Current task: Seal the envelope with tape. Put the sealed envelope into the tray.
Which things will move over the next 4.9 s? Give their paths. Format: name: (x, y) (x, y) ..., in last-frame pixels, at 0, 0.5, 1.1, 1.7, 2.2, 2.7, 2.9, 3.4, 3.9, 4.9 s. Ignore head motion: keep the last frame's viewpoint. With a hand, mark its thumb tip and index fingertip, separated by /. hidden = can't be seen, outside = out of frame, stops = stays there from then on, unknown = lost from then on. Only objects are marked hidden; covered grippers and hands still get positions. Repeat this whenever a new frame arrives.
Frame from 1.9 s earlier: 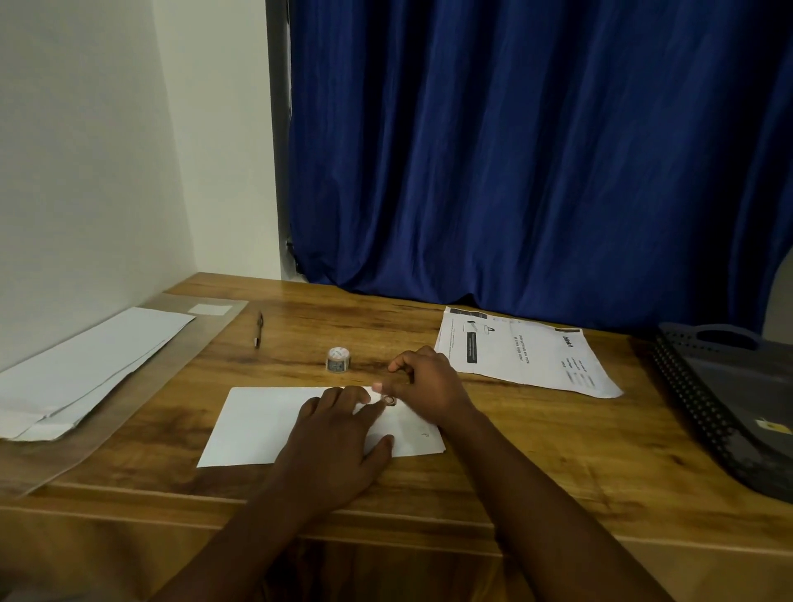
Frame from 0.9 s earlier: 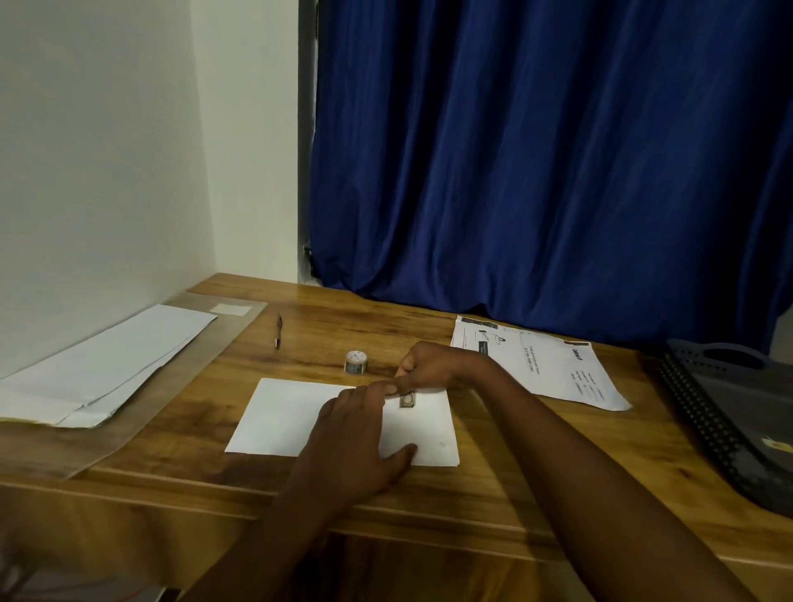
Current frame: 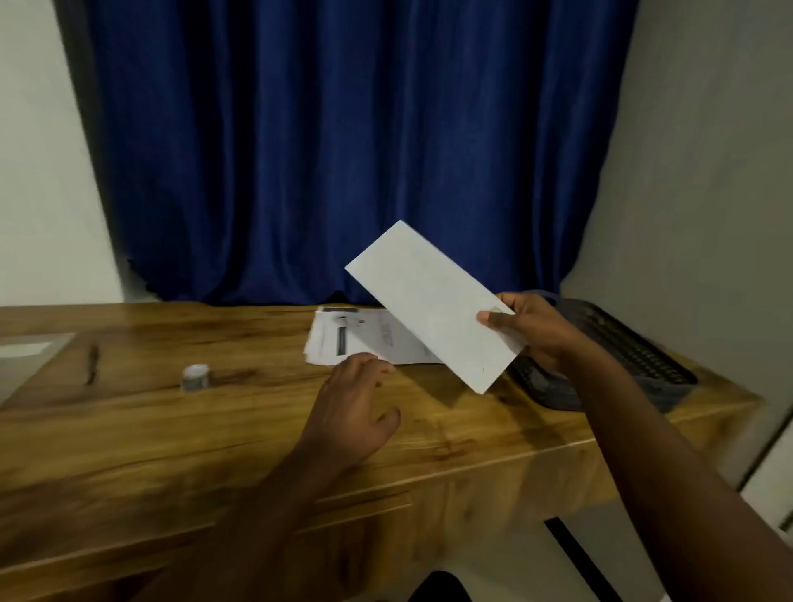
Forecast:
white envelope: (436, 305) (567, 341) (557, 354) stops
printed white paper sheet: (378, 336) (378, 336) (378, 336) (386, 334) (380, 350) (330, 421) (335, 422) (338, 425) (337, 423) (262, 435)
left hand: (400, 409)/(392, 366) (433, 418)/(422, 391) (436, 419)/(421, 393) (353, 406)/(354, 389) (307, 410)/(300, 374) (275, 427)/(271, 389) (292, 436)/(294, 386) (299, 431)/(291, 393) (299, 432)/(289, 394) (183, 365)/(198, 364)
right hand: (478, 315)/(477, 316) (583, 340)/(607, 334) (580, 331)/(592, 327) (354, 366)/(366, 334) (346, 385)/(352, 367) (300, 437)/(295, 417) (270, 398)/(265, 379) (384, 393)/(393, 369) (392, 388)/(413, 372) (255, 445)/(257, 402)

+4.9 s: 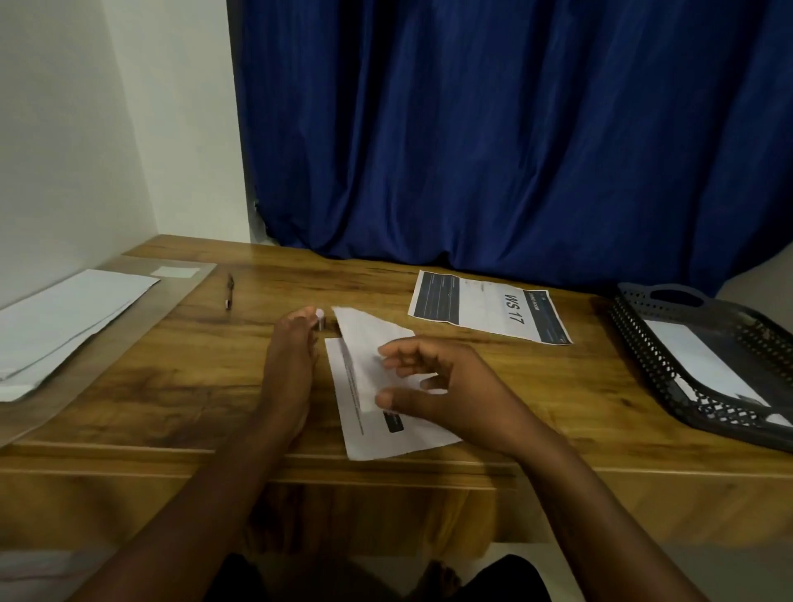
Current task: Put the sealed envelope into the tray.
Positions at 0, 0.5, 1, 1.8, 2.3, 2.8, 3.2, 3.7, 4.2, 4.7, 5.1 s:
printed white paper sheet: (388, 387) (385, 389) (393, 411) (414, 381) (413, 383) (410, 413) (418, 397) (412, 388) (431, 388) (425, 389) (419, 396)
left hand: (313, 306)/(321, 308) (359, 345)/(356, 321) (361, 351)/(363, 330) (386, 385)/(381, 344) (395, 381)/(381, 336) (391, 488)/(401, 412) (358, 408)/(372, 364) (366, 394)/(362, 329) (397, 405)/(403, 353) (400, 404)/(390, 360) (424, 433)/(398, 360)
right hand: (379, 396)/(378, 354) (402, 396)/(399, 373) (402, 398)/(395, 380) (375, 367)/(378, 343) (440, 354)/(446, 330) (445, 481)/(440, 409) (470, 421)/(461, 392) (452, 396)/(468, 353) (389, 386)/(387, 356) (446, 400)/(458, 362) (438, 415)/(443, 370)

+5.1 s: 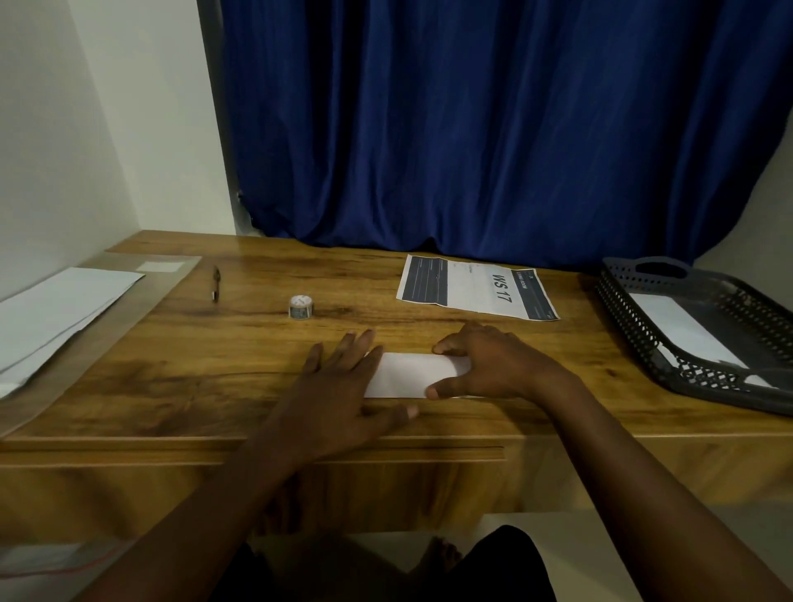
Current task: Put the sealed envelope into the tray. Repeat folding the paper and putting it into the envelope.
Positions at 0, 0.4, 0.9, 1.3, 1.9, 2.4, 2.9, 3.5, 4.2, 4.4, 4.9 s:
printed white paper sheet: (406, 375) (406, 387) (404, 381) (376, 314) (391, 319) (383, 323) (383, 323) (385, 323) (409, 278) (414, 279) (410, 231)
white envelope: (55, 313) (55, 313) (55, 313) (55, 313) (44, 313) (48, 314) (20, 254) (273, 151) (347, 176) (354, 174) (347, 190)
left hand: (412, 410)/(386, 341) (412, 443)/(402, 361) (388, 392)/(396, 364) (295, 314)/(273, 252) (85, 323)/(46, 304) (76, 325)/(45, 322) (8, 238)/outside (271, 203)/(270, 184) (359, 229)/(353, 208) (367, 233)/(362, 211) (360, 198)/(379, 222)
right hand: (428, 393)/(432, 350) (411, 424)/(407, 364) (419, 378)/(421, 388) (376, 291)/(371, 293) (385, 289)/(397, 294) (378, 294)/(381, 294) (383, 298)/(388, 286) (389, 298)/(376, 279) (411, 238)/(410, 233) (412, 239)/(420, 235) (403, 252)/(405, 244)

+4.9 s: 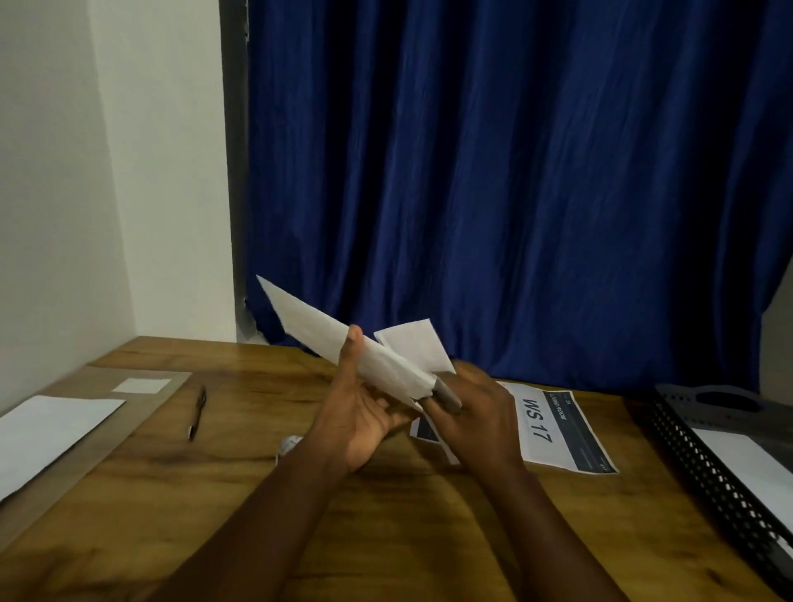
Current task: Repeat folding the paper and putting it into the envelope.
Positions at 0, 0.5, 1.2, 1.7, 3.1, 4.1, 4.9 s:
printed white paper sheet: (429, 366) (439, 363) (441, 373) (421, 389) (404, 410) (396, 382) (395, 370)
white envelope: (353, 345) (368, 356) (362, 374) (241, 366) (296, 366) (312, 361) (348, 369)
left hand: (370, 334)/(392, 349) (380, 344)/(381, 358) (383, 343)/(374, 368) (258, 314)/(255, 362) (339, 338)/(275, 373) (328, 320)/(321, 350) (375, 338)/(364, 354)
right hand: (421, 393)/(422, 381) (428, 384)/(438, 377) (429, 389)/(429, 372) (416, 387)/(428, 345) (413, 429)/(433, 389) (402, 391)/(408, 378) (410, 396)/(413, 393)

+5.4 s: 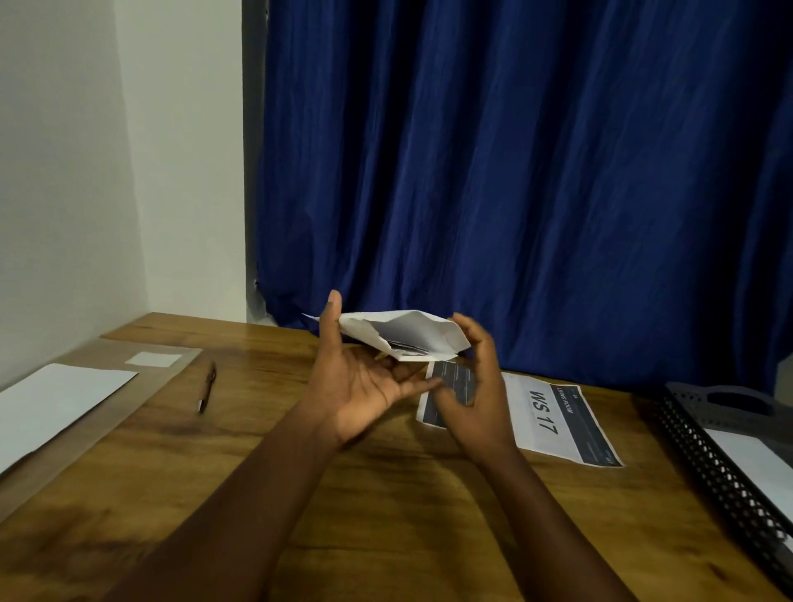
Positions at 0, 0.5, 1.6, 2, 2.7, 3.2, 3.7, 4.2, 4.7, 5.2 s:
white envelope: (387, 333) (496, 304) (428, 510) (434, 524) (429, 514) (413, 462) (365, 443) (331, 524) (320, 522) (322, 527)
left hand: (350, 296)/(413, 324) (355, 307)/(395, 346) (405, 386)/(403, 381) (419, 398)/(412, 383) (401, 387)/(406, 381) (430, 448)/(421, 426) (305, 454)/(335, 431) outside/(319, 526) (304, 557)/(315, 529) (293, 444)/(318, 411)
right hand: (431, 380)/(451, 321) (505, 326)/(505, 339) (436, 390)/(431, 383) (421, 390)/(433, 393) (436, 390)/(447, 392) (476, 359)/(471, 364) (447, 440)/(443, 432) (460, 514)/(434, 514) (406, 528)/(410, 464) (395, 420)/(391, 429)

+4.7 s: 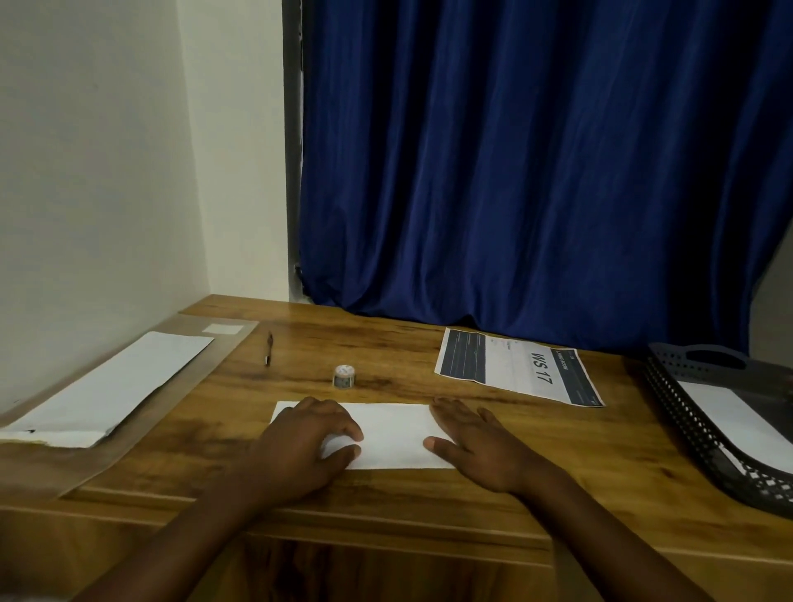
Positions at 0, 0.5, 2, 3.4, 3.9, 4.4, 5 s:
small patterned tape roll: (344, 376) (345, 374) (396, 346) (373, 362) stops
small piece of patterned tape: hidden hidden (410, 347) (428, 406) (428, 411) stops
left hand: (359, 448)/(364, 435) (340, 386)/(357, 363) (396, 354)/(397, 335) (415, 408)/(423, 368) (413, 409)/(424, 372) (428, 412)/(429, 376) (428, 418)/(429, 377)
right hand: (428, 438)/(430, 400) (419, 366)/(415, 373) (420, 345)/(418, 345) (424, 404)/(425, 403) (425, 409)/(424, 407) (426, 409)/(430, 394) (418, 403)/(434, 395)

